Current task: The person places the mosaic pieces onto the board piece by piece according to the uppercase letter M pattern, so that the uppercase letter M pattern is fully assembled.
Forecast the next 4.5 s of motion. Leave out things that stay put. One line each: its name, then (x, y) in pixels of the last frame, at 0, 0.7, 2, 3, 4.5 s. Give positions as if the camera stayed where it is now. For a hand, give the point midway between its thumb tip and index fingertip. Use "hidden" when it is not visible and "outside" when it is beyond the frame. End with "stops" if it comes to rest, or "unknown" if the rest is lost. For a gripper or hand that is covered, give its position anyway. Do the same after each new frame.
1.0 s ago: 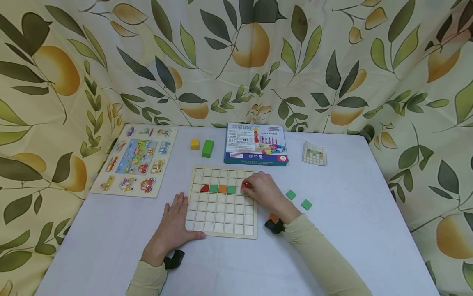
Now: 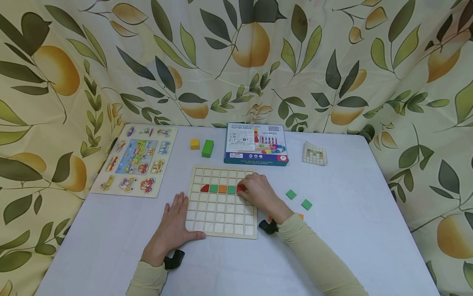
green square tile: hidden hidden (268, 195) (264, 192) (243, 192)
right hand: (246, 189) (247, 190) (274, 194) (272, 193) (250, 193)

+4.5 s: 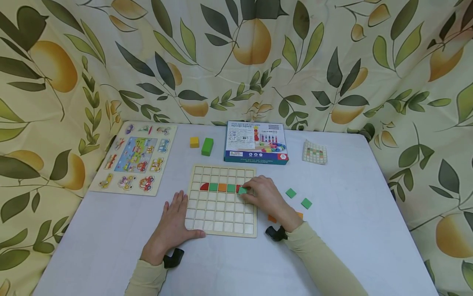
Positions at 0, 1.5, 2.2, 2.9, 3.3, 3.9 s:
green square tile: (243, 191) (211, 193) (205, 194) stops
right hand: (250, 192) (218, 194) (213, 195) (211, 194) (210, 194) (225, 193)

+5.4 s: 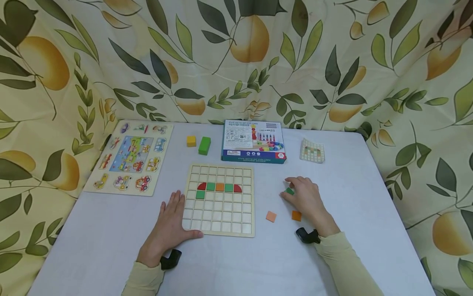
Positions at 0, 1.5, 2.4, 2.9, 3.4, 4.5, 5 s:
green square tile: (290, 191) (269, 187) (245, 186) (234, 188) (223, 192) (220, 195) (219, 195)
right hand: (291, 187) (276, 188) (252, 187) (241, 189) (231, 193) (227, 195) (227, 196)

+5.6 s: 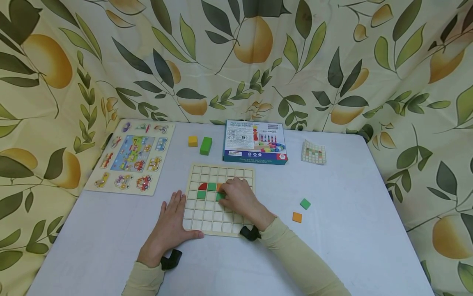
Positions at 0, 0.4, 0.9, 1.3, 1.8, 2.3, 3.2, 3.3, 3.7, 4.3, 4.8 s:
green square tile: (305, 203) (305, 203) (305, 203) (305, 203) (305, 203) (305, 203) (302, 198) (299, 196) (289, 194) (267, 193) (250, 194)
right hand: (228, 197) (228, 197) (237, 195) (263, 192) (293, 195) (310, 197) (310, 199) (307, 197) (295, 195) (273, 194) (256, 194)

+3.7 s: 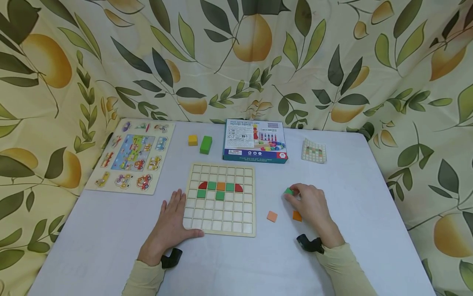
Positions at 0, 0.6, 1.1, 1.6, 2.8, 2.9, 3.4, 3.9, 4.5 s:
green square tile: (289, 192) (267, 192) (250, 193) (241, 195) stops
right hand: (296, 193) (273, 193) (256, 193) (247, 196) (258, 192) (262, 193) (275, 205) (279, 216) (278, 215)

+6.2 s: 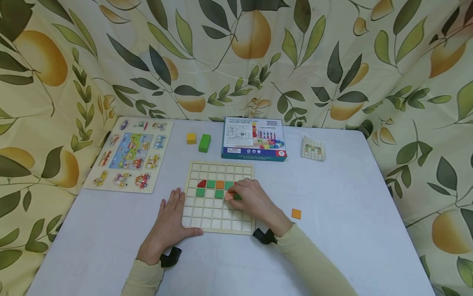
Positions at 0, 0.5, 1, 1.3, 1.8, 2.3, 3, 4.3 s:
pale orange square tile: (229, 197) (211, 202) (202, 202) stops
right hand: (237, 198) (219, 202) (210, 202) (209, 202) (207, 202) (214, 200) (261, 199) (304, 214)

